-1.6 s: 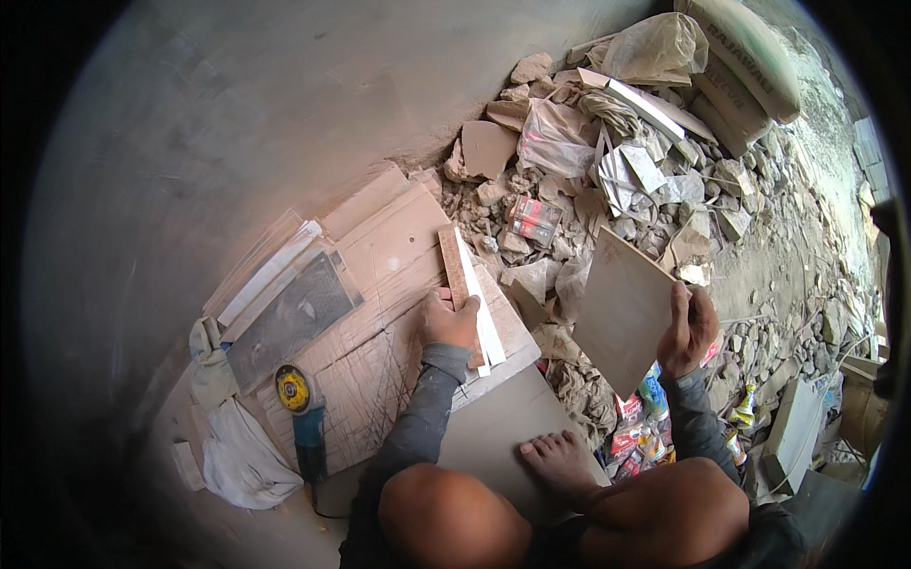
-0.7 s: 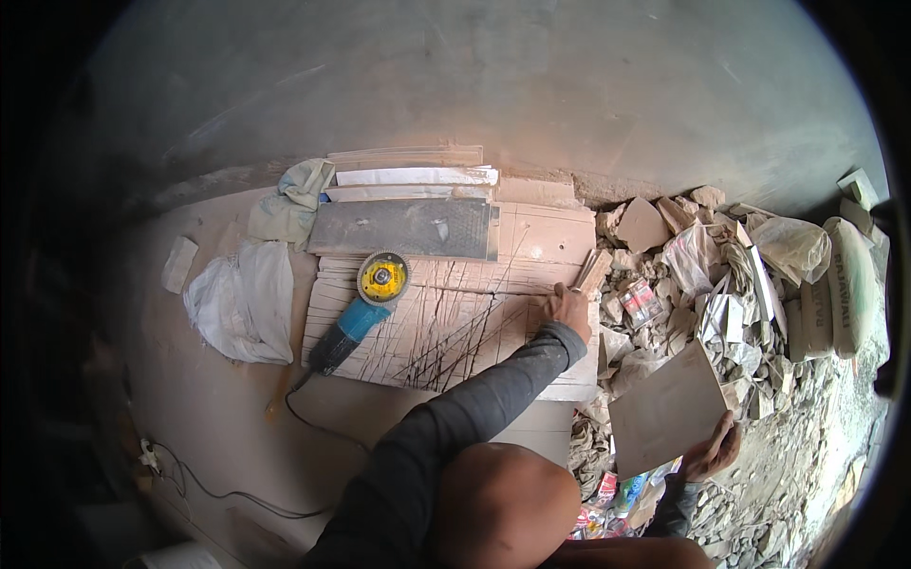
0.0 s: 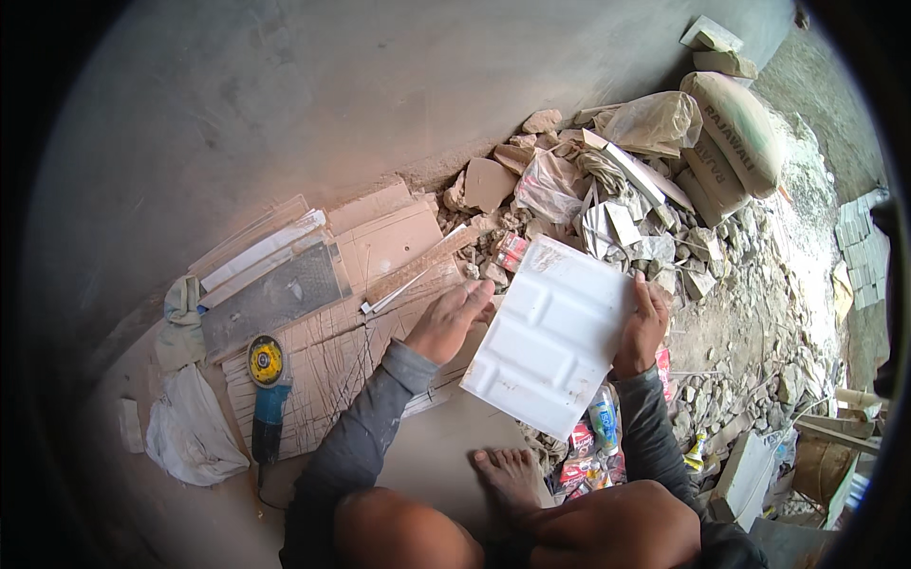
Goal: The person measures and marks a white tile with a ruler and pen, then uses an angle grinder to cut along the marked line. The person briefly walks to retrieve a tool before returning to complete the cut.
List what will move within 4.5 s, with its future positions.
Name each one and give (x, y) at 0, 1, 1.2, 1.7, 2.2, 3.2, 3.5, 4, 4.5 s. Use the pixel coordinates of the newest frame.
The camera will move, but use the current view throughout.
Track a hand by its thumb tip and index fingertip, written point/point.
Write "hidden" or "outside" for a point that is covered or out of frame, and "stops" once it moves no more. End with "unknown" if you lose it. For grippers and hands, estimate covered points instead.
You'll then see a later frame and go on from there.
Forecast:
white glossy rectangular tile: (549, 336) (411, 374) (403, 365) (364, 375) (364, 384) (308, 328) (302, 328) (303, 327) (309, 378)
left hand: (487, 288)/(484, 288) (362, 383)/(373, 384) (353, 384)/(367, 383) (333, 402)/(332, 378) (334, 411)/(340, 383) (252, 326)/(279, 320) (237, 325)/(269, 324) (241, 324)/(261, 330) (249, 395)/(267, 366)
right hand: (642, 276)/(627, 282) (426, 325)/(456, 240) (377, 408)/(367, 330) (461, 313)/(444, 295) (409, 338)/(393, 339) (408, 411)/(362, 351) (403, 421)/(347, 367) (404, 383)/(407, 285) (435, 311)/(447, 226)

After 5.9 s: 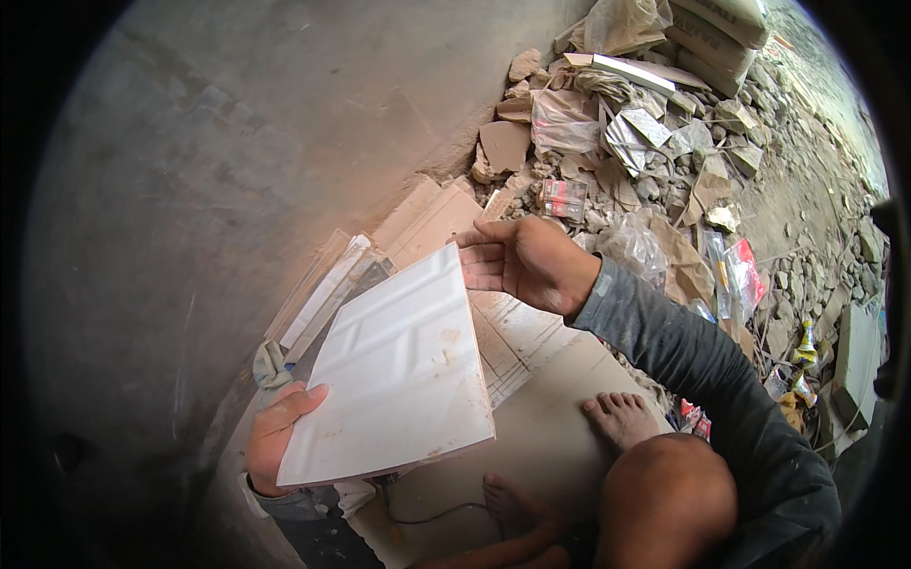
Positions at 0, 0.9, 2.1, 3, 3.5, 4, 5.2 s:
white glossy rectangular tile: (396, 373) (385, 369) (500, 364) (508, 334) (512, 302) (506, 285) (459, 340)
bunch of thin tile offcuts: (497, 205) (497, 205) (497, 205) (497, 205) (497, 205) (479, 225) (393, 256)
left hand: (305, 386)/(327, 381) (288, 372)/(342, 377) (515, 397)/(501, 383) (534, 366)/(517, 367) (517, 338)/(502, 344) (473, 263)/(461, 244) (430, 496)/(402, 493)
right hand: (482, 225)/(461, 246) (480, 229)/(464, 250) (549, 326)/(550, 324) (567, 296)/(573, 271) (554, 269)/(561, 250) (555, 280)/(559, 265) (637, 292)/(641, 272)

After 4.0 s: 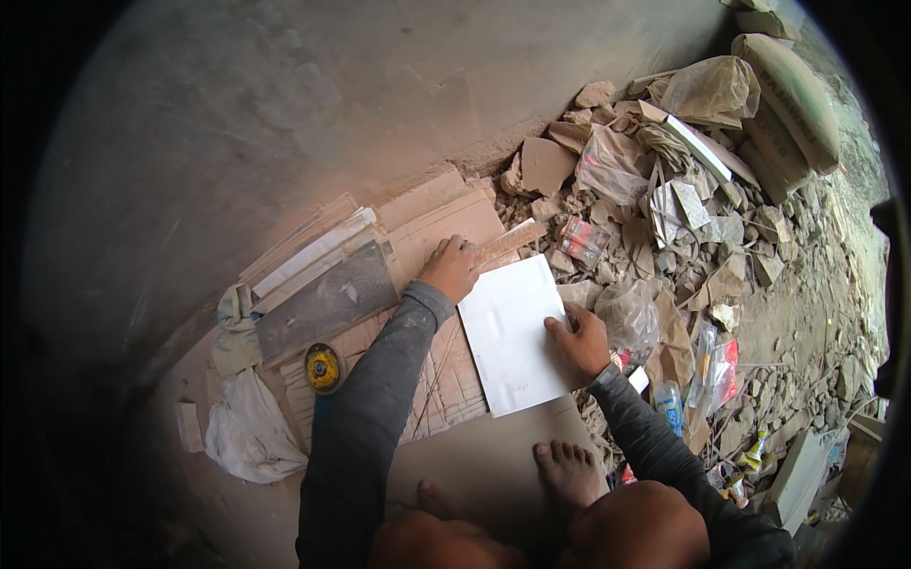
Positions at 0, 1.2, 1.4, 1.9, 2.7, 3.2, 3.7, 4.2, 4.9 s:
white glossy rectangular tile: (515, 334) (450, 374) (450, 374) (450, 374) hidden hidden hidden hidden hidden
bunch of thin tile offcuts: (498, 246) (405, 259) (405, 259) hidden hidden hidden hidden hidden hidden
left hand: (474, 274)/(468, 251) (377, 509)/(346, 492) outside unknown
right hand: (550, 321)/(557, 306) (622, 358)/(632, 338) (695, 355)/(714, 329) (298, 302)/(331, 297) (100, 394)/(102, 388) (126, 425)/(128, 420) (104, 414)/(105, 412) (109, 442)/(109, 438) (104, 472)/(106, 471)

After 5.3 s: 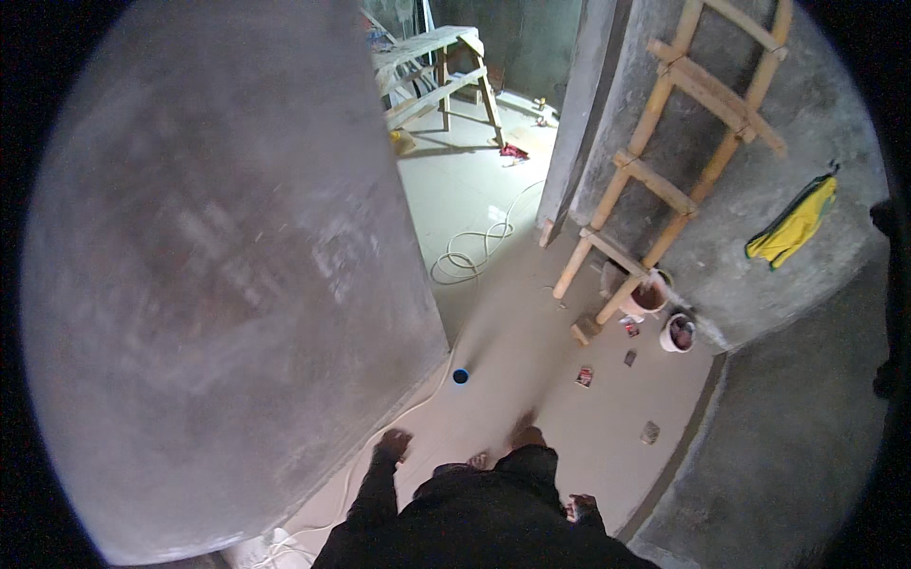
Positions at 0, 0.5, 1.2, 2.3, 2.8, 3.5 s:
left hand: (410, 442)/(409, 434) (463, 355)/(463, 357) (414, 201)/(414, 203) (460, 42)/(448, 36) (485, 62)/(473, 55) (491, 68)/(479, 61)
right hand: (574, 492)/(571, 496) (605, 326)/(610, 333) (542, 236)/(546, 240) (536, 158)/(538, 163) (521, 153)/(523, 156) (516, 168)/(518, 172)

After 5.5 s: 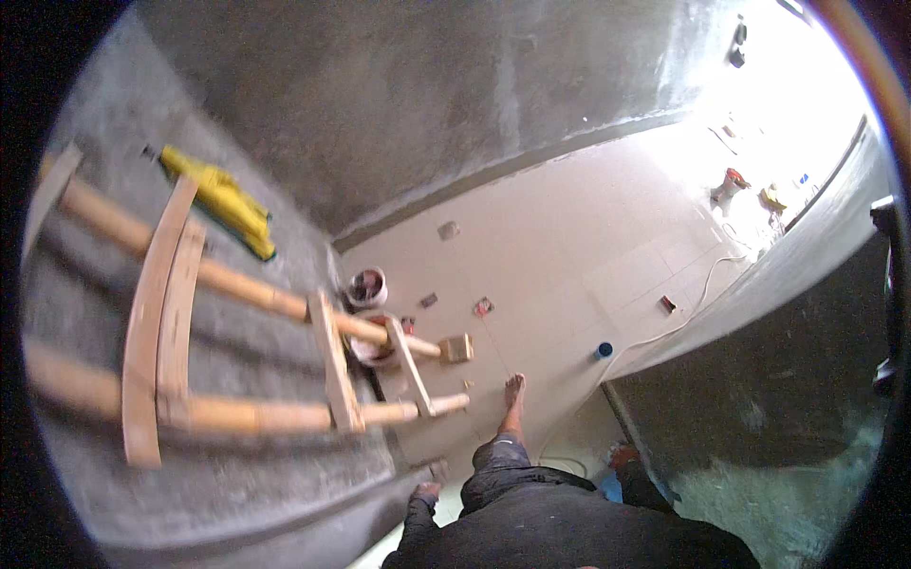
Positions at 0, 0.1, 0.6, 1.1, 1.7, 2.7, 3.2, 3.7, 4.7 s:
small thin marking tool: hidden hidden hidden (683, 237) hidden hidden (779, 180) (794, 180) (812, 146)
left hand: (445, 483)/(445, 480) (442, 462)/(441, 461) (479, 220)/(478, 222) (534, 210)/(531, 213) (609, 97)/(609, 100) (693, 92)/(692, 94) (717, 112)/(715, 114) (756, 120)/(754, 121) (764, 128)/(763, 129)
right hand: (613, 453)/(613, 455) (602, 426)/(602, 427) (634, 340)/(636, 343) (682, 238)/(682, 241) (669, 235)/(670, 241) (722, 178)/(724, 181) (777, 179)/(776, 178) (792, 179)/(790, 178) (813, 145)/(813, 147)

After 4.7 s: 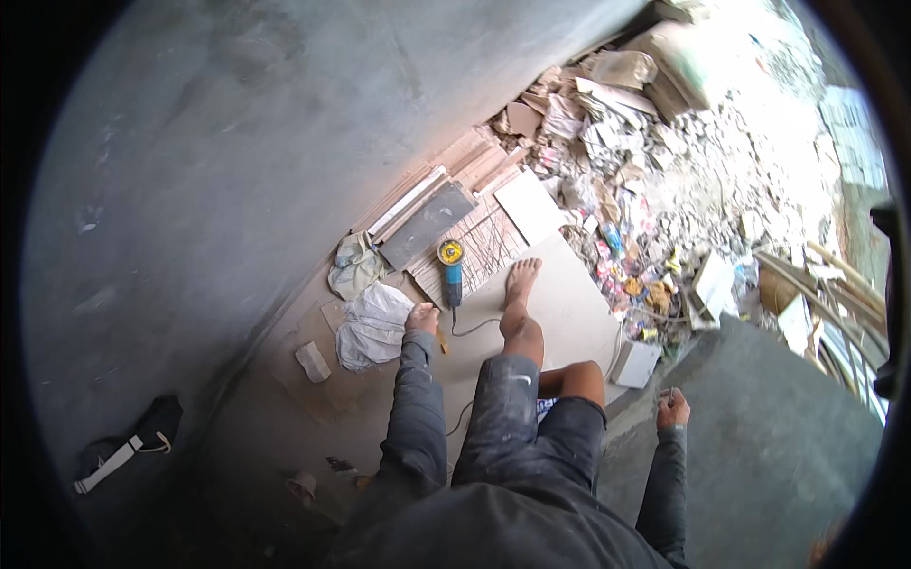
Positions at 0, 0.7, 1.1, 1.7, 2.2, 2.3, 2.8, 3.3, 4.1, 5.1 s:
long white tile strip: (407, 199) (408, 197) (402, 198) (486, 190) (543, 167) (545, 169) (589, 186) (579, 190) (581, 188) (541, 198)
small thin marking tool: (668, 394) (578, 233) (594, 207) hidden hidden hidden (626, 151) (601, 166) (622, 143) hidden
left hand: (434, 309)/(433, 307) (405, 211)/(399, 202) (393, 202)/(391, 191) (499, 183)/(500, 173) (543, 169)/(543, 166) (544, 165)/(551, 174) (583, 188)/(578, 201) (573, 184)/(578, 197) (572, 189)/(569, 203) (539, 209)/(540, 215)
right hand: (664, 402)/(664, 399) (579, 235)/(578, 233) (593, 209)/(593, 206) (541, 192)/(541, 177) (563, 188)/(563, 197) (563, 192)/(564, 200) (605, 149)/(615, 144) (592, 167)/(588, 161) (609, 144)/(616, 145) (553, 242)/(562, 220)

